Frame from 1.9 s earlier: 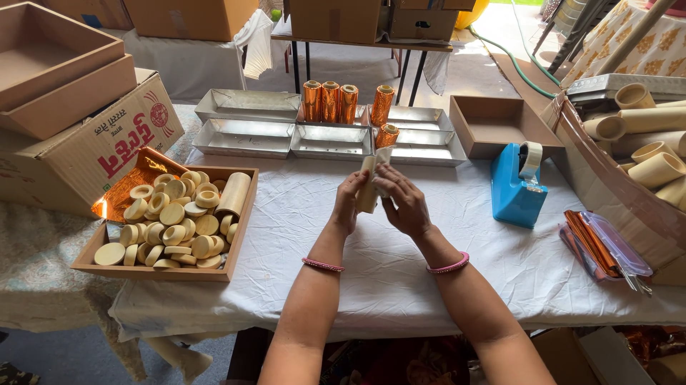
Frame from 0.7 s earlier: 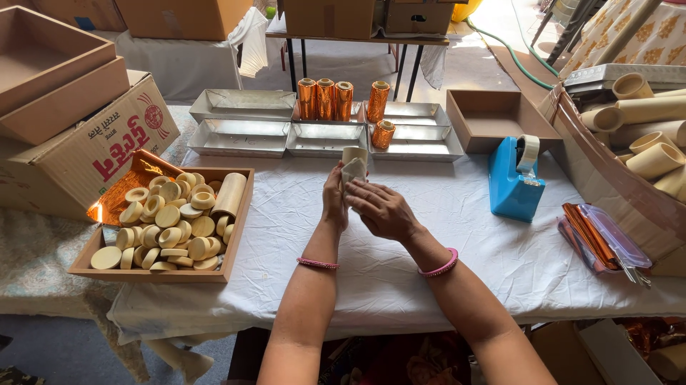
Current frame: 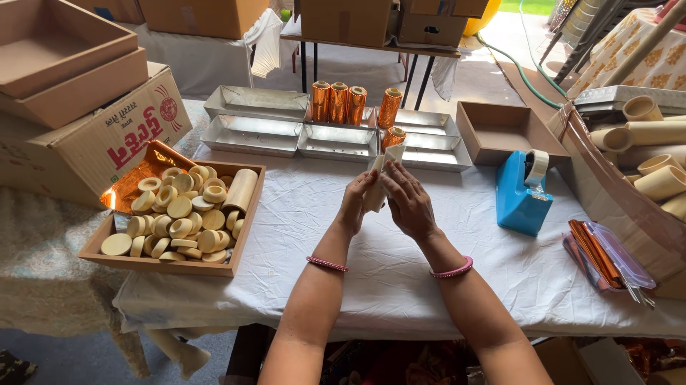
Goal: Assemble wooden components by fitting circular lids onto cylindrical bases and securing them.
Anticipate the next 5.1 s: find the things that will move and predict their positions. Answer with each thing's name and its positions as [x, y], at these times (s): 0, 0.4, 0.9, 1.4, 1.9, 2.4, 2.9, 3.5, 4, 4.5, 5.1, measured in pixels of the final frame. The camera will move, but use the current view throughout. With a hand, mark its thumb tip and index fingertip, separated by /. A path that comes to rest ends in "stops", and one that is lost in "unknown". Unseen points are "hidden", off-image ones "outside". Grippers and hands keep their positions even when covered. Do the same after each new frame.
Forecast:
small white wiping cloth: [390, 164] [399, 164] [401, 163] [402, 164] [405, 165] [390, 164] [391, 163] [400, 175] [398, 179] [388, 174] [369, 179]
left hand: [370, 171]/[383, 175] [373, 173]/[386, 176] [375, 174]/[383, 177] [378, 175]/[383, 177] [380, 174]/[387, 174] [371, 172]/[381, 172] [370, 171]/[381, 170] [392, 198]/[383, 167] [380, 192]/[389, 172] [377, 184]/[382, 168] [349, 166]/[365, 162]
right hand: [386, 192]/[381, 177] [389, 191]/[385, 177] [394, 188]/[389, 174] [395, 187]/[392, 173] [400, 184]/[396, 170] [388, 193]/[383, 178] [389, 192]/[385, 176] [404, 184]/[403, 168] [398, 185]/[394, 172] [392, 187]/[388, 176] [364, 213]/[356, 196]

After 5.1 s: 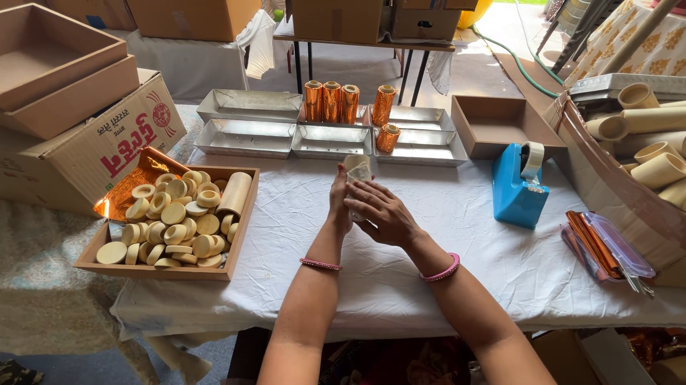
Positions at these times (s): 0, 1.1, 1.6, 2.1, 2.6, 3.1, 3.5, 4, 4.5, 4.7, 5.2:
pale wooden cylinder: [355, 182] [350, 181] [364, 186] [368, 189] [375, 190] [374, 187] [353, 177] [361, 177] [363, 181] [355, 177] [359, 186]
small white wiping cloth: [359, 179] [355, 174] [375, 170] [376, 173] [386, 175] [391, 175] [360, 179] [391, 198] [394, 195] [392, 178] [378, 196]
left hand: [339, 166]/[356, 162] [338, 168]/[351, 166] [357, 172]/[364, 168] [362, 172]/[366, 169] [370, 174]/[377, 170] [363, 169]/[368, 159] [347, 167]/[338, 168] [356, 170]/[342, 163] [367, 174]/[344, 169] [364, 173]/[334, 161] [348, 170]/[348, 162]
right hand: [355, 214]/[347, 196] [356, 208]/[349, 193] [372, 196]/[369, 180] [375, 195]/[371, 180] [382, 187]/[380, 173] [389, 183]/[389, 166] [371, 197]/[362, 188] [381, 190]/[386, 177] [383, 188]/[386, 176] [388, 180]/[392, 166] [375, 191]/[374, 172]

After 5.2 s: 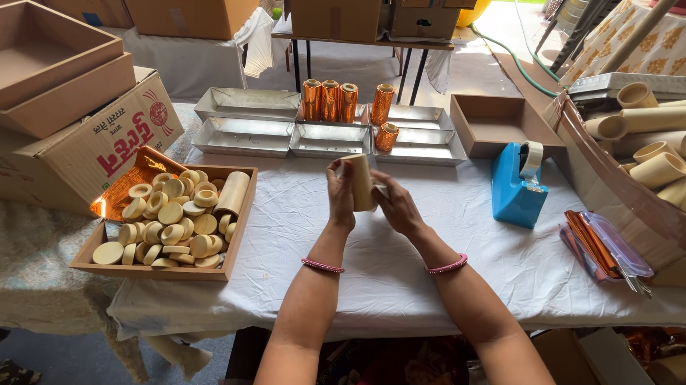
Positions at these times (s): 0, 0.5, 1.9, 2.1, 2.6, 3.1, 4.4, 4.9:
pale wooden cylinder: [359, 183] [376, 179] [367, 182] [364, 184] [360, 178] [363, 180] [372, 184] [363, 188]
small white wiping cloth: [378, 192] [403, 184] [380, 185] [373, 186] [379, 177] [379, 179] [391, 176] [381, 173]
left hand: [348, 166]/[348, 159] [392, 189]/[378, 160] [377, 188]/[377, 170] [377, 191]/[374, 170] [365, 192]/[366, 167] [372, 189]/[372, 169] [385, 196]/[379, 166] [354, 168]/[367, 169]
right hand: [375, 188]/[374, 169] [403, 167]/[411, 149] [380, 189]/[380, 181] [375, 192]/[373, 184] [374, 194]/[374, 185] [375, 191]/[375, 185] [389, 179]/[390, 173] [370, 196]/[365, 189]

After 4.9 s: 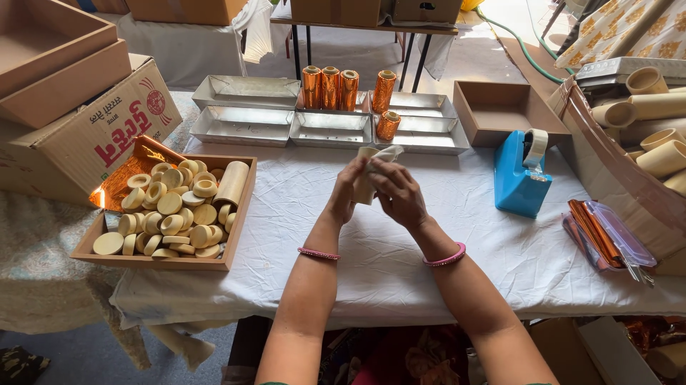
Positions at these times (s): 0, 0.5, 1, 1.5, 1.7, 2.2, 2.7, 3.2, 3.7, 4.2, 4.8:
pale wooden cylinder: [366, 176] [366, 171] [366, 169] [372, 173] [354, 161] [356, 162] [354, 159] [360, 161] [356, 163] [362, 166] [373, 174]
small white wiping cloth: [385, 161] [386, 154] [382, 142] [388, 145] [355, 171] [356, 169] [355, 169] [359, 166] [362, 157] [377, 161] [388, 163]
left hand: [356, 156]/[370, 157] [355, 155]/[363, 153] [360, 155]/[366, 152] [369, 158]/[375, 158] [340, 151]/[353, 151] [341, 155]/[354, 151] [339, 152]/[354, 148] [344, 153]/[358, 148] [343, 153]/[356, 148] [350, 155]/[359, 151] [381, 186]/[376, 157]
right hand: [373, 184]/[368, 178] [374, 180]/[367, 170] [375, 175]/[370, 159] [384, 171]/[379, 155] [359, 196]/[347, 189] [359, 197]/[346, 190] [362, 196]/[348, 187] [362, 194]/[350, 184] [364, 188]/[358, 175] [380, 176]/[376, 163] [394, 166]/[393, 156]

